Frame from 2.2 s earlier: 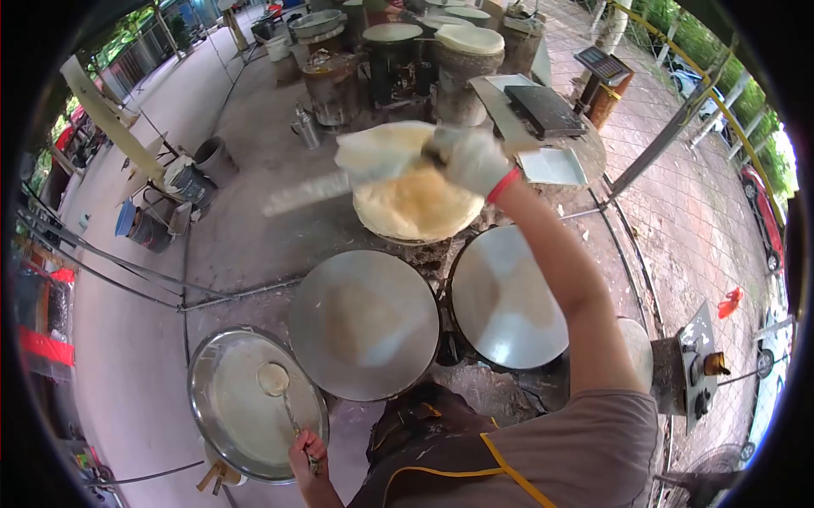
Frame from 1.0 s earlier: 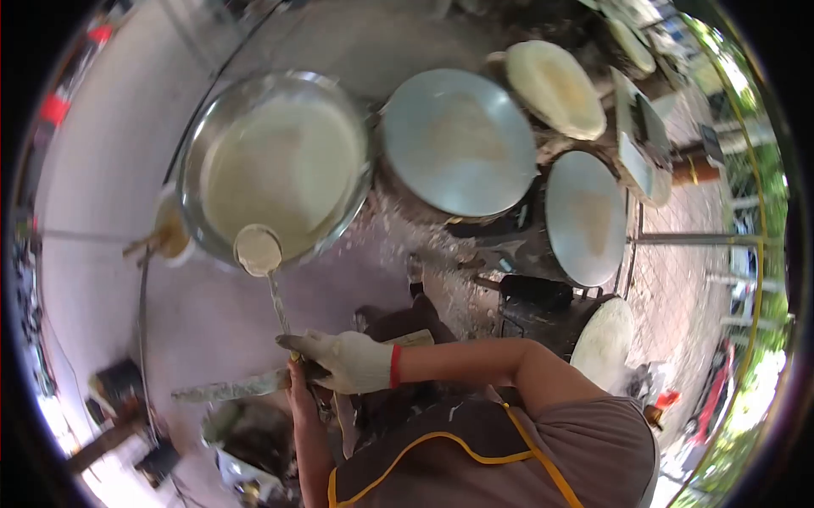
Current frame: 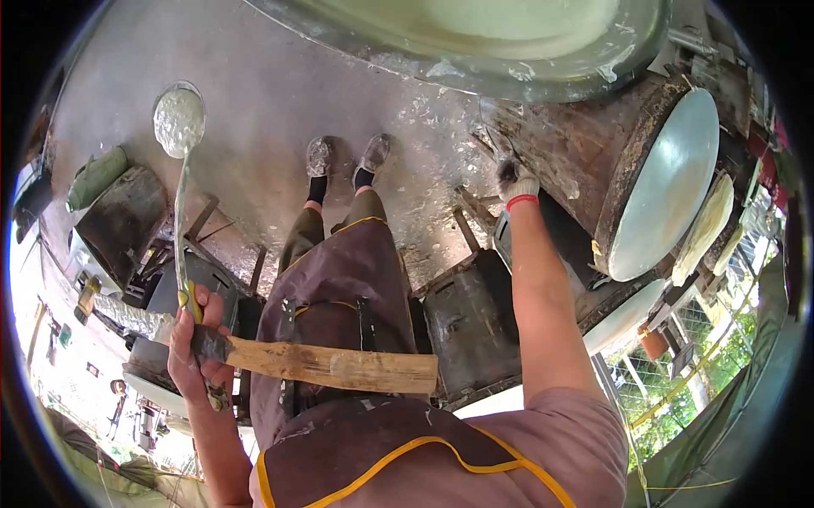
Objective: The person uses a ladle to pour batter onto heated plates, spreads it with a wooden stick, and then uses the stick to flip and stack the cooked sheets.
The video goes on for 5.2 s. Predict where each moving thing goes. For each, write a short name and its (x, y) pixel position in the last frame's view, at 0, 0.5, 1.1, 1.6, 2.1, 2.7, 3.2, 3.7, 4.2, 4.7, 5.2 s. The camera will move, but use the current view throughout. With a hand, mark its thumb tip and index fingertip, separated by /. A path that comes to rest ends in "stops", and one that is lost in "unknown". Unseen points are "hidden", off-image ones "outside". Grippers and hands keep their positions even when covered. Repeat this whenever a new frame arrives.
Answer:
long-handled metal ladle: (179, 222) (185, 218) (125, 287) outside outside hidden (705, 465) (619, 450) (616, 387) (637, 350) (657, 336)
flat wooden spreading stick: (254, 356) (261, 357) outside (642, 136) (572, 73) hidden (646, 433) (579, 417) (560, 398) (583, 380) (593, 358)
left hand: (179, 307)/(197, 299) (189, 310)/(202, 299) (246, 422)/(251, 413) (324, 9)/(310, 16) outside unknown
right hand: (517, 160)/(515, 155) (519, 159)/(515, 161) outside/(266, 462) (647, 180)/(633, 160) (581, 92)/(552, 86) unknown

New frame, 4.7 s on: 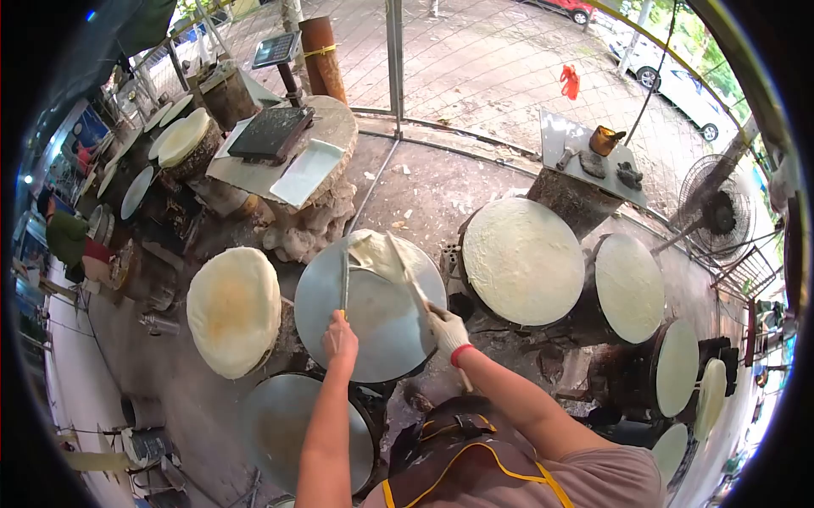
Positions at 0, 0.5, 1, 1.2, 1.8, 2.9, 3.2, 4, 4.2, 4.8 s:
long-handled metal ladle: (345, 282) (316, 299) (305, 337) (296, 347) (291, 382) (382, 405) (396, 404) (370, 426) (304, 476) outside
flat wooden spreading stick: (426, 309) (404, 316) (400, 304) (381, 310) (393, 286) (412, 256) (415, 292) (455, 366) (377, 412) (396, 402)
left hand: (345, 326)/(340, 320) (315, 348)/(304, 328) (299, 391)/(290, 370) (307, 403)/(294, 389) (326, 413)/(323, 408) (426, 441)/(411, 441) (437, 440)/(420, 438) (398, 471)/(386, 462) outside/(346, 503) outside
right hand: (432, 316)/(431, 309) (405, 320)/(406, 312) (411, 314)/(407, 307) (382, 314)/(380, 309) (393, 289)/(393, 289) (418, 255)/(416, 263) (425, 291)/(423, 296) (459, 384)/(451, 378) (378, 417)/(376, 412) (390, 408)/(391, 402)

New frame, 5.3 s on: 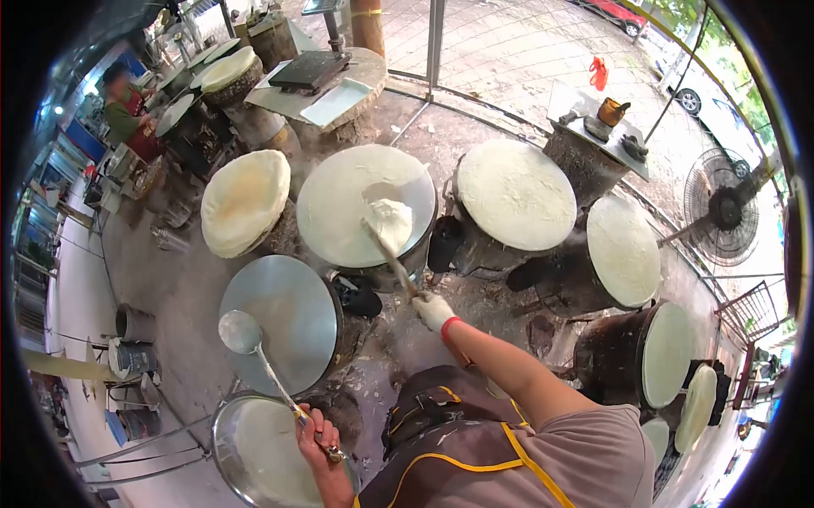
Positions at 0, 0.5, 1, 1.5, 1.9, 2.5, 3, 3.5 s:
long-handled metal ladle: (275, 378) (365, 318) (356, 312) (337, 315) (363, 295) (378, 293) (377, 234) (371, 251)
flat wooden spreading stick: (408, 286) (440, 230) (434, 195) (429, 207) (445, 189) (428, 187) (427, 263) (423, 246)
left hand: (306, 419)/(304, 405) (398, 368)/(396, 353) (384, 364)/(380, 351) (357, 359)/(356, 347) (381, 332)/(384, 325) (393, 320)/(396, 323) (408, 257)/(404, 260) (382, 281)/(384, 290)
right hand: (413, 299)/(413, 300) (441, 238)/(443, 237) (434, 199)/(434, 195) (433, 211)/(432, 207) (445, 198)/(448, 198) (426, 191)/(421, 192) (431, 256)/(424, 258) (436, 249)/(429, 243)

